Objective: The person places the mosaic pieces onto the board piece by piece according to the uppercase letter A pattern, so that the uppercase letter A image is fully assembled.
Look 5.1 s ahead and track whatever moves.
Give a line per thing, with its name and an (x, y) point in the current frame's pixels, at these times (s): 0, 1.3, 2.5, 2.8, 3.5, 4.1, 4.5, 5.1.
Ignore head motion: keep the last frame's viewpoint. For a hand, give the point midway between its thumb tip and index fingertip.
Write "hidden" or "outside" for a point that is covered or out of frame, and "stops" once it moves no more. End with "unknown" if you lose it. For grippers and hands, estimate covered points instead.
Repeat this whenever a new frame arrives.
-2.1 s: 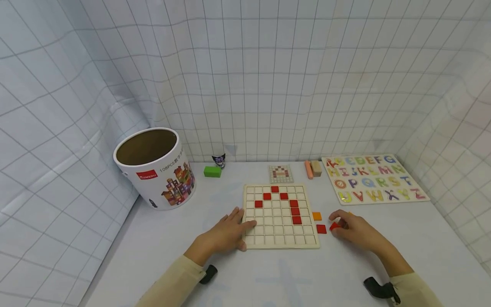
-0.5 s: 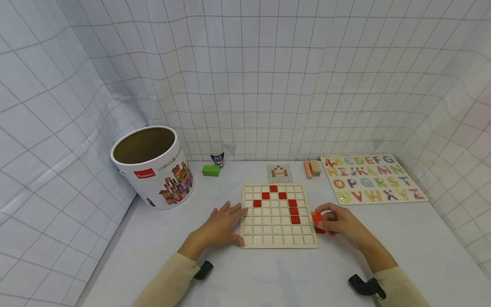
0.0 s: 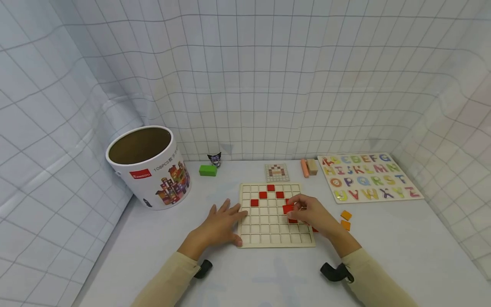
red square mosaic tile: (288, 209) (254, 210) stops
red square mosaic tile: (315, 229) (315, 229) (317, 230) (318, 232) (313, 207) (279, 210) (258, 213) (254, 219)
right hand: (278, 210) (273, 204) (308, 231) (308, 233) (300, 208) (270, 209) (250, 215) (247, 220)

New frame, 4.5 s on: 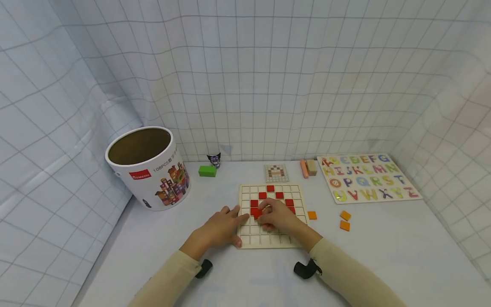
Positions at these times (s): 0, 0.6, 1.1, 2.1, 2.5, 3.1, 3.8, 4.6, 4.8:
orange square mosaic tile: (312, 215) (312, 215) (312, 215) (313, 216) (313, 216) (314, 206) (284, 206) (281, 210) (282, 211)
right hand: (250, 215) (247, 221) (267, 217) (305, 217) (306, 216) (304, 206) (276, 206) (273, 210) (287, 204)

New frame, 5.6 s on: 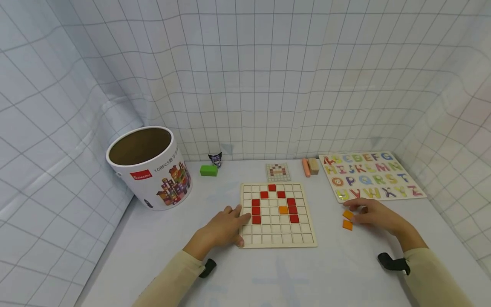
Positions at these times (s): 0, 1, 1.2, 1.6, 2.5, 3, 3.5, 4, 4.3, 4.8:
orange square mosaic tile: (348, 215) (352, 199) (353, 196) (348, 192) (301, 197) (278, 207) (274, 210) stops
right hand: (339, 212) (339, 203) (343, 195) (336, 189) (291, 198) (269, 208) (265, 211) (299, 206) (332, 213) (333, 222)

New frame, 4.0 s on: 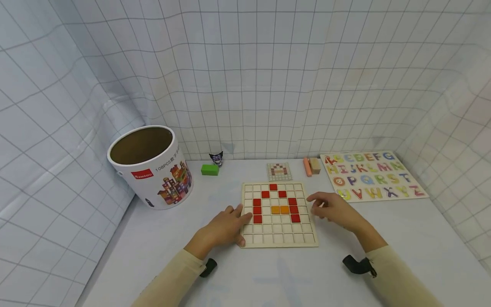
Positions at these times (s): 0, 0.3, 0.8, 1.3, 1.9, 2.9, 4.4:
orange square mosaic tile: (349, 225) (349, 225) (348, 224) (349, 226) (347, 223) (300, 206) (266, 210)
right hand: (301, 206) (333, 213) (334, 222) (336, 228) (334, 224) (290, 207) (259, 212)

